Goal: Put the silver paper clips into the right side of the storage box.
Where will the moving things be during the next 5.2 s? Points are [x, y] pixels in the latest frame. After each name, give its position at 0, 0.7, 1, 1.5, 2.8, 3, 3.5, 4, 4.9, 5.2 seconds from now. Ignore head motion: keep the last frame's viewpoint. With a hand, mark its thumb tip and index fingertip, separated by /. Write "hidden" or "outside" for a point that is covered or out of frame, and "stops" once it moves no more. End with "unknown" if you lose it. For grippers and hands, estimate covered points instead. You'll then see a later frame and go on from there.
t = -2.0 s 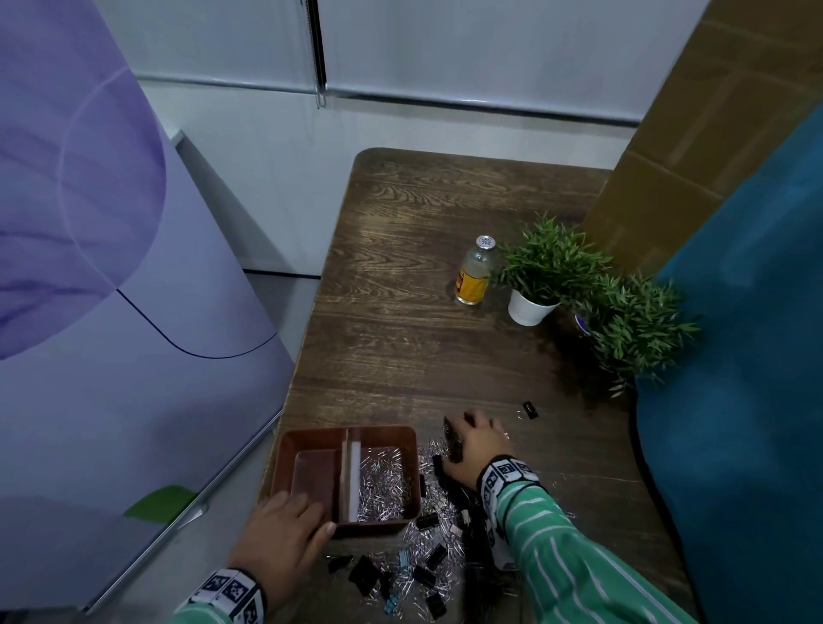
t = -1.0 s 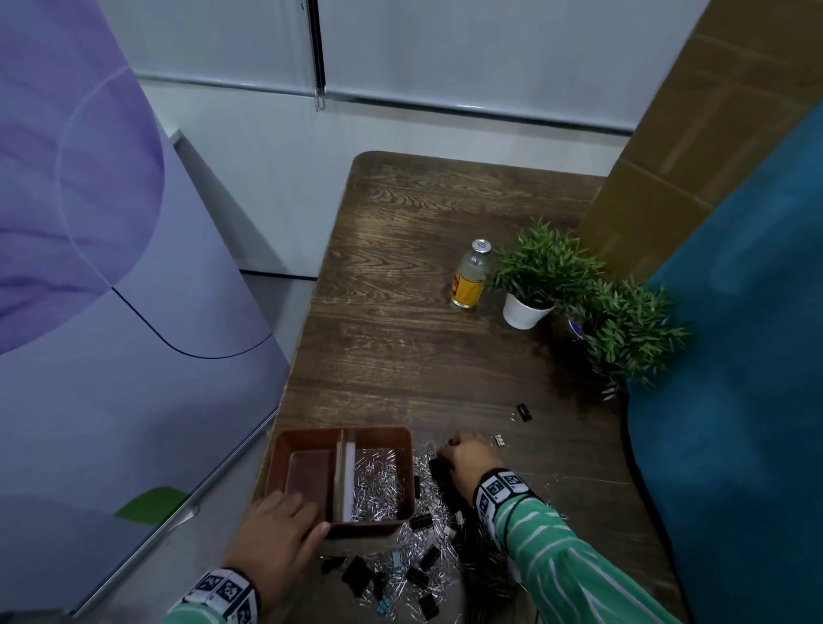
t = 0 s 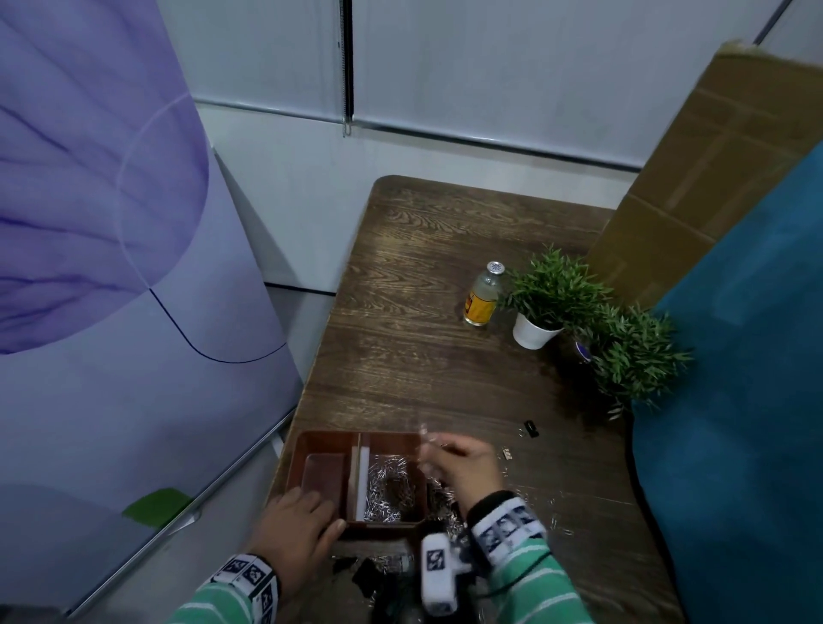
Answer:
black binder clip: hidden hidden [472, 484] [477, 441] [478, 429] stops
pinch of silver paper clips: hidden hidden hidden hidden hidden hidden hidden [463, 488] [483, 471] [417, 457]
right hand: [422, 454]/[425, 440] [472, 463]/[474, 463] [464, 495]/[471, 486] [490, 436]/[489, 438] [504, 478]/[490, 463] [505, 485]/[492, 464] [472, 520]/[466, 480] [483, 512]/[460, 490] [480, 483]/[479, 477] [415, 469]/[418, 460]

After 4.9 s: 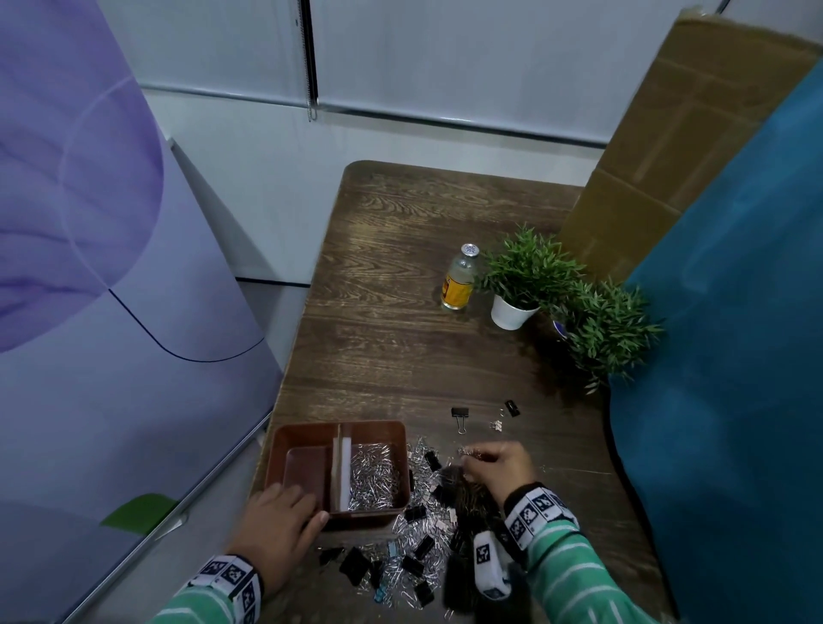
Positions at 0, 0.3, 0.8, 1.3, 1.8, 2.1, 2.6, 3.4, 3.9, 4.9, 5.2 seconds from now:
black binder clip: [432, 461] [432, 461] [432, 461] [433, 453] [467, 429] [468, 419] [473, 415] [474, 430] [469, 416] stops
pinch of silver paper clips: [464, 453] [398, 444] [372, 466] hidden hidden hidden hidden hidden hidden hidden hidden
right hand: [462, 464]/[461, 459] [395, 456]/[398, 447] [382, 478]/[367, 465] [426, 460]/[428, 447] [472, 429]/[470, 429] [471, 437]/[470, 435] [458, 452]/[459, 428] [478, 456]/[466, 434] [471, 470]/[462, 433] [427, 467]/[423, 450] [426, 473]/[432, 440]

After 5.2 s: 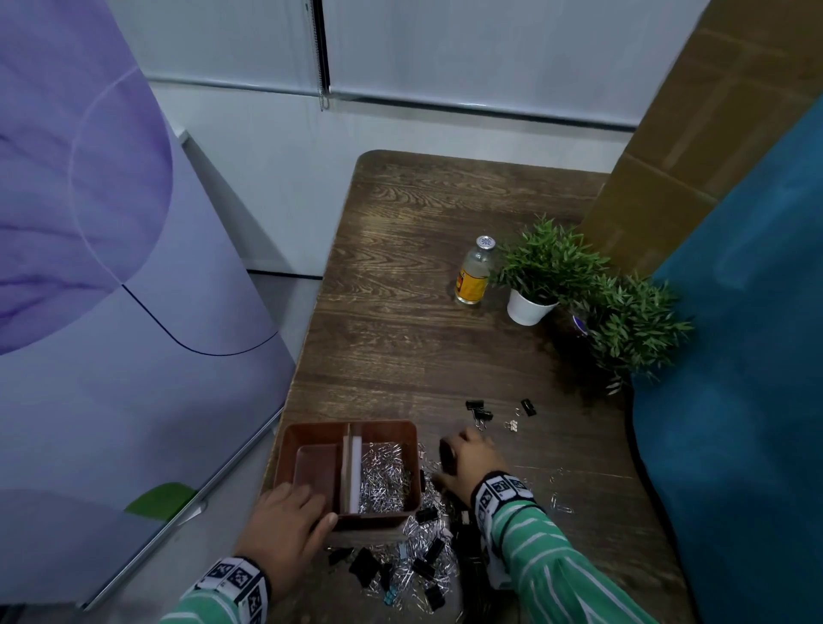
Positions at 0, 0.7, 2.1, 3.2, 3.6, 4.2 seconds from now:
pinch of silver paper clips: hidden [482, 465] [390, 466] hidden hidden hidden
right hand: [438, 473]/[445, 440] [475, 500]/[476, 457] [390, 473]/[380, 469] [489, 520]/[468, 469] [486, 502]/[469, 475] [482, 487]/[474, 487]

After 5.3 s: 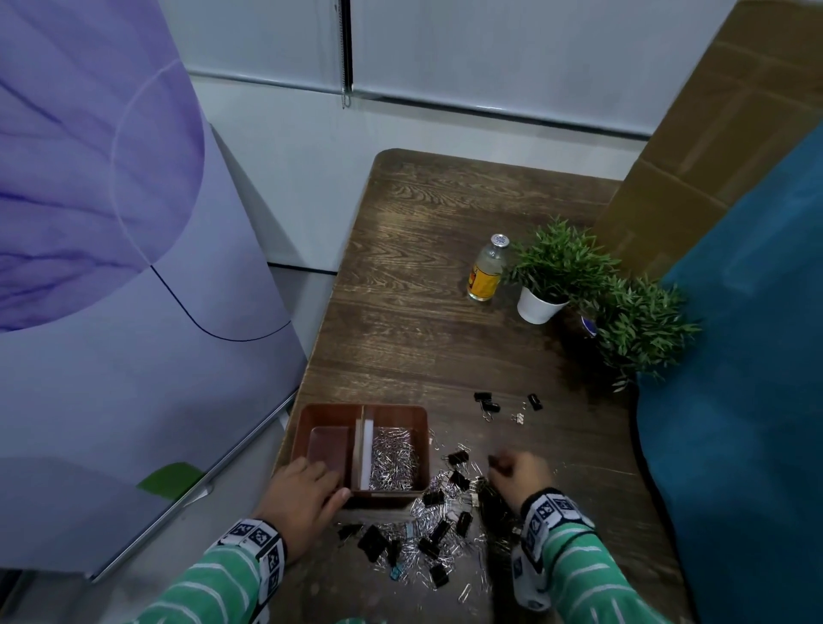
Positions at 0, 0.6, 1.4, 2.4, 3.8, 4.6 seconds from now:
black binder clip: [459, 480] [460, 476] [498, 435] [507, 423] stops
black binder clip: [458, 457] [445, 461] [488, 426] stops
right hand: [489, 473]/[491, 458] [445, 485]/[455, 454] [490, 441]/[493, 438] [453, 471]/[458, 427] [432, 450]/[432, 447] [464, 436]/[462, 423]

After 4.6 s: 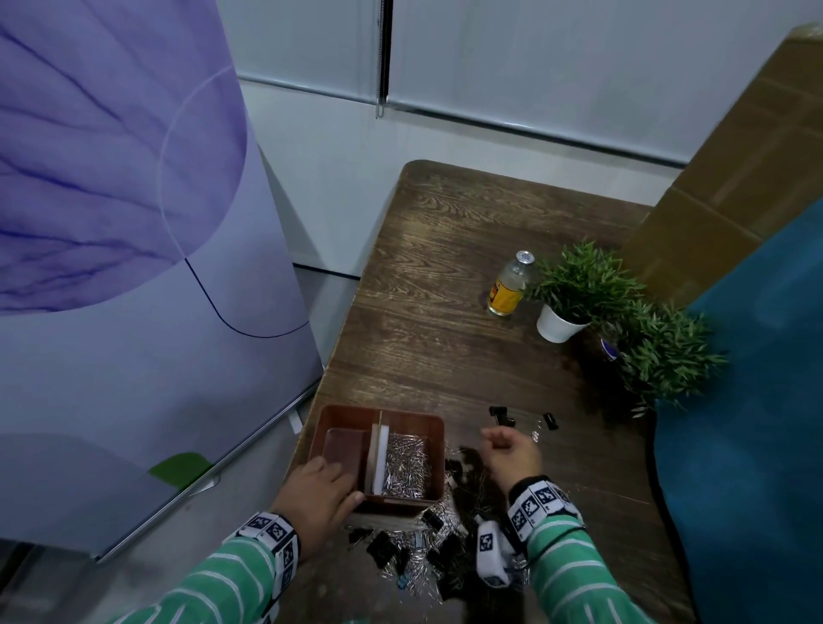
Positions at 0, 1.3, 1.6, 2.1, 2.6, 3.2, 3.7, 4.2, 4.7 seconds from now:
brown storage box: [375, 457] [375, 457] [375, 457] [375, 457] [375, 457] [376, 456] [379, 467] [379, 468] [388, 468]
pinch of silver paper clips: hidden hidden hidden hidden hidden hidden [462, 501] [466, 505] [452, 456]
right hand: [479, 449]/[478, 436] [453, 490]/[452, 441] [465, 494]/[449, 456] [466, 509]/[453, 475] [446, 526]/[456, 478] [451, 520]/[448, 493] [463, 521]/[465, 507] [472, 509]/[468, 508] [452, 469]/[454, 462]

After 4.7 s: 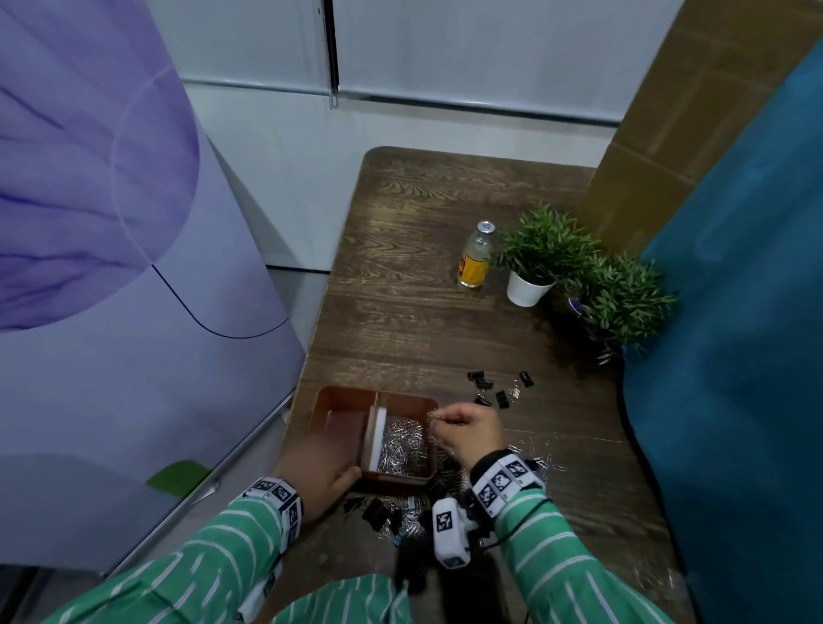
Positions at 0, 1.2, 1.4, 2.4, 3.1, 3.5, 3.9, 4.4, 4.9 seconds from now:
pinch of silver paper clips: hidden hidden hidden [457, 459] [459, 457] [465, 435] [424, 422] hidden hidden
right hand: [432, 429]/[433, 422] [450, 475]/[450, 461] [462, 468]/[453, 461] [461, 462]/[456, 463] [465, 475]/[460, 464] [466, 449]/[467, 441] [423, 429]/[424, 423] [472, 432]/[472, 425] [442, 428]/[442, 430]

